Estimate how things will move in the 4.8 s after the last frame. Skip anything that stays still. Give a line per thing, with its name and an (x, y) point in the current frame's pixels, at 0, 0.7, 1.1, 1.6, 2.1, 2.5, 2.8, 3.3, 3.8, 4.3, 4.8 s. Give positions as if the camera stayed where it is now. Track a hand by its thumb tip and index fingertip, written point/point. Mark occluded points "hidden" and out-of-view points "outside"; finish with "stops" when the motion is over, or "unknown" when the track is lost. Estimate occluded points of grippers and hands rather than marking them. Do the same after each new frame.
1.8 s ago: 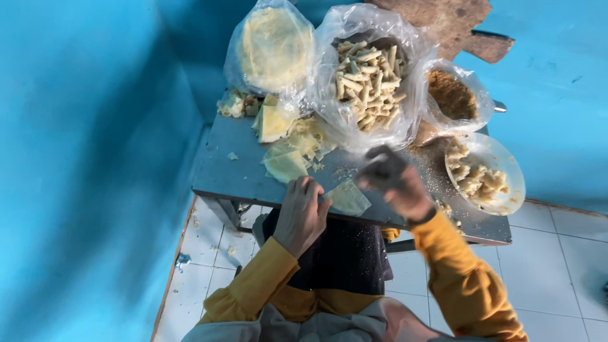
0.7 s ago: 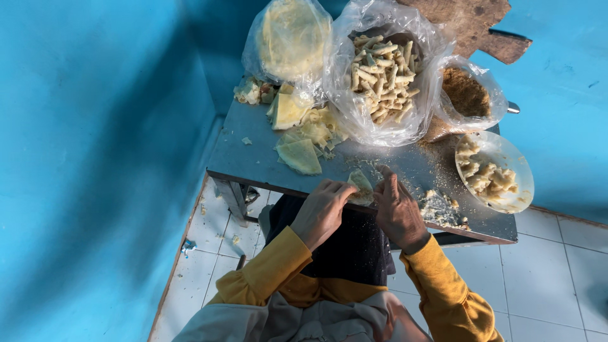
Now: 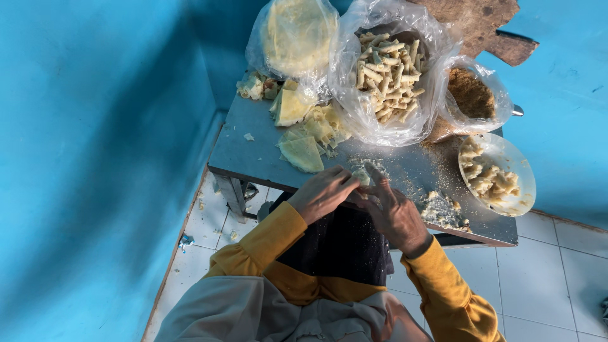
triangular pastry wrapper: hidden hidden hidden hidden hidden (305, 152) (307, 154) (318, 143) (367, 154) (362, 185) (360, 191)
left hand: (348, 186)/(354, 179) (353, 183)/(352, 180) (345, 182)/(350, 174) (351, 189)/(355, 164) (294, 159)/(300, 128) (281, 151)/(291, 128) (301, 154)/(303, 149) (313, 156)/(310, 153) (313, 158)/(313, 146) (353, 206)/(350, 196) (349, 207)/(350, 197)
right hand: (363, 200)/(371, 164) (365, 186)/(366, 150) (369, 179)/(371, 156) (375, 183)/(370, 159) (390, 136)/(407, 111) (314, 161)/(315, 128) (314, 154)/(319, 133) (342, 143)/(350, 128) (390, 170)/(377, 147) (391, 192)/(366, 171) (380, 183)/(364, 165)

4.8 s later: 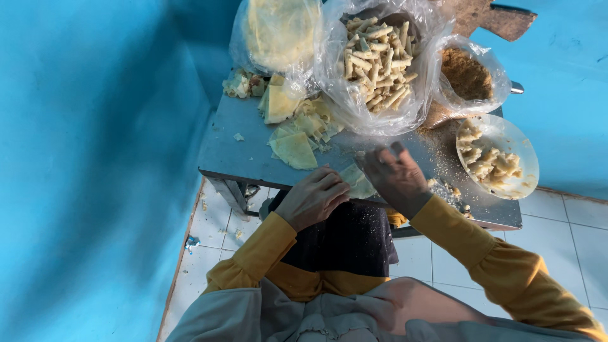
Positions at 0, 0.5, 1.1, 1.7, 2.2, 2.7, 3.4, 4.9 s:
triangular pastry wrapper: (357, 182) (358, 183) (356, 188) (348, 186) (352, 183) (353, 181) (353, 174) (356, 167)
left hand: (347, 199)/(347, 189) (350, 200)/(350, 195) (338, 201)/(333, 188) (336, 185)/(330, 181) (335, 179)/(331, 178) (342, 197)/(348, 187) (346, 190)/(347, 179) (343, 177)/(342, 170)
right hand: (378, 173)/(360, 156) (457, 106)/(436, 103) (450, 86)/(456, 63) (351, 179)/(357, 162) (376, 192)/(373, 176) (374, 188)/(370, 171) (361, 183)/(364, 155) (366, 172)/(367, 145)

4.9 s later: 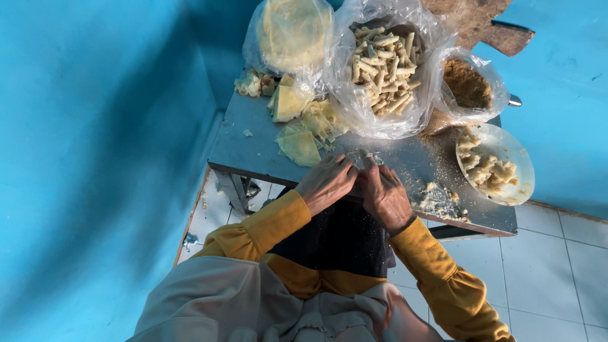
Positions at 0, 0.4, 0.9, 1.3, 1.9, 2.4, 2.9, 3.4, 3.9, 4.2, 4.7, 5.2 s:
triangular pastry wrapper: hidden hidden hidden hidden (302, 140) (383, 128) (361, 181) (361, 184) (362, 183) (359, 187) stops
left hand: (346, 180)/(345, 174) (346, 182)/(347, 174) (357, 178)/(348, 141) (290, 145)/(294, 116) (294, 138)/(287, 121) (301, 147)/(295, 125) (346, 203)/(349, 190) (346, 202)/(350, 190) (348, 201)/(350, 190) (347, 205)/(352, 193) (345, 205)/(350, 194) (343, 208)/(349, 195)
right hand: (369, 176)/(371, 149) (365, 178)/(371, 151) (371, 176)/(370, 144) (414, 92)/(430, 68) (311, 148)/(313, 124) (401, 132)/(400, 116) (417, 211)/(415, 184) (449, 208)/(438, 190) (374, 183)/(357, 168) (368, 190)/(358, 163) (443, 137)/(423, 135) (451, 105)/(443, 89)

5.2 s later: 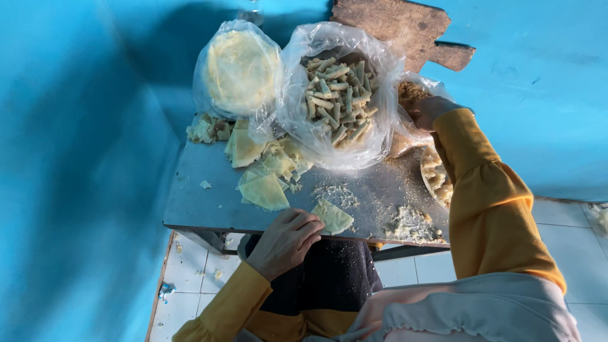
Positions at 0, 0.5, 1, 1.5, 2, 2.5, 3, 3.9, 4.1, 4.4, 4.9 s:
triangular pastry wrapper: (333, 218) (331, 216) (324, 210) (331, 210) (330, 207) (328, 202) (325, 204) (329, 198) (329, 198) (327, 197) (324, 195)
left hand: (318, 240)/(322, 226) (314, 228)/(310, 215) (312, 219)/(306, 215) (318, 215)/(315, 213) (322, 226)/(328, 213) (318, 217)/(322, 207) (321, 201)/(320, 199) (319, 211)/(318, 202) (316, 213)/(317, 203) (318, 229)/(315, 213) (297, 189)/(283, 160)
right hand: (409, 122)/(399, 107) (413, 107)/(428, 92) (337, 215)/(326, 207) (355, 201)/(351, 186) (344, 215)/(339, 193) (331, 201)/(325, 173) (331, 203)/(322, 173) (334, 200)/(328, 179) (335, 202)/(330, 174) (346, 218)/(335, 199) (332, 198)/(332, 163)

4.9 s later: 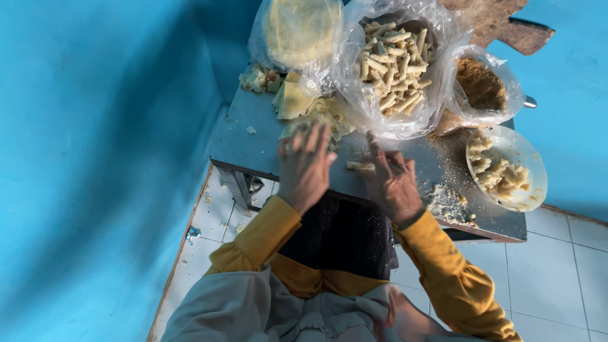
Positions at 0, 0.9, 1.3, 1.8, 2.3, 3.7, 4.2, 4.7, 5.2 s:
triangular pastry wrapper: hidden (310, 139) (340, 146) (360, 157) (364, 180) (366, 188) (366, 186) (365, 187) (363, 190)
triangular pastry wrapper: hidden (305, 141) (334, 145) (337, 149) (290, 142) stops
left hand: (334, 156)/(325, 125) (299, 136)/(293, 134) (338, 145)/(338, 139) (339, 145)/(333, 139) (340, 183)/(342, 171) (349, 202)/(352, 193) (349, 200)/(350, 192) (346, 200)/(346, 193) (344, 204)/(345, 196)
right hand: (367, 171)/(375, 134) (322, 138)/(328, 117) (350, 151)/(366, 128) (375, 157)/(385, 142) (383, 197)/(379, 171) (383, 191)/(362, 170) (377, 200)/(373, 170) (489, 99)/(478, 82) (453, 96)/(445, 74)

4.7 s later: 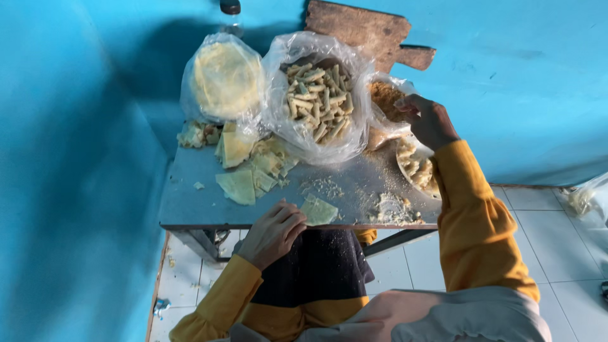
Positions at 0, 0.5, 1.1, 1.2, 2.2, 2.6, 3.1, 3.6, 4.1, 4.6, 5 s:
left hand: (304, 228)/(303, 221) (304, 232)/(302, 224) (305, 228)/(302, 224) (306, 226)/(302, 222) (307, 222)/(309, 211) (311, 225)/(312, 214) (311, 220)/(311, 210) (311, 205)/(308, 201) (311, 206)/(307, 200) (305, 220)/(304, 208) (309, 227)/(301, 211)
right hand: (400, 112)/(388, 100) (372, 115)/(362, 98) (373, 126)/(379, 106) (338, 192)/(331, 170) (343, 217)/(331, 207) (338, 218)/(333, 201) (323, 208)/(316, 181) (320, 201)/(314, 168) (321, 197)/(318, 165) (324, 207)/(320, 184) (331, 217)/(318, 193)

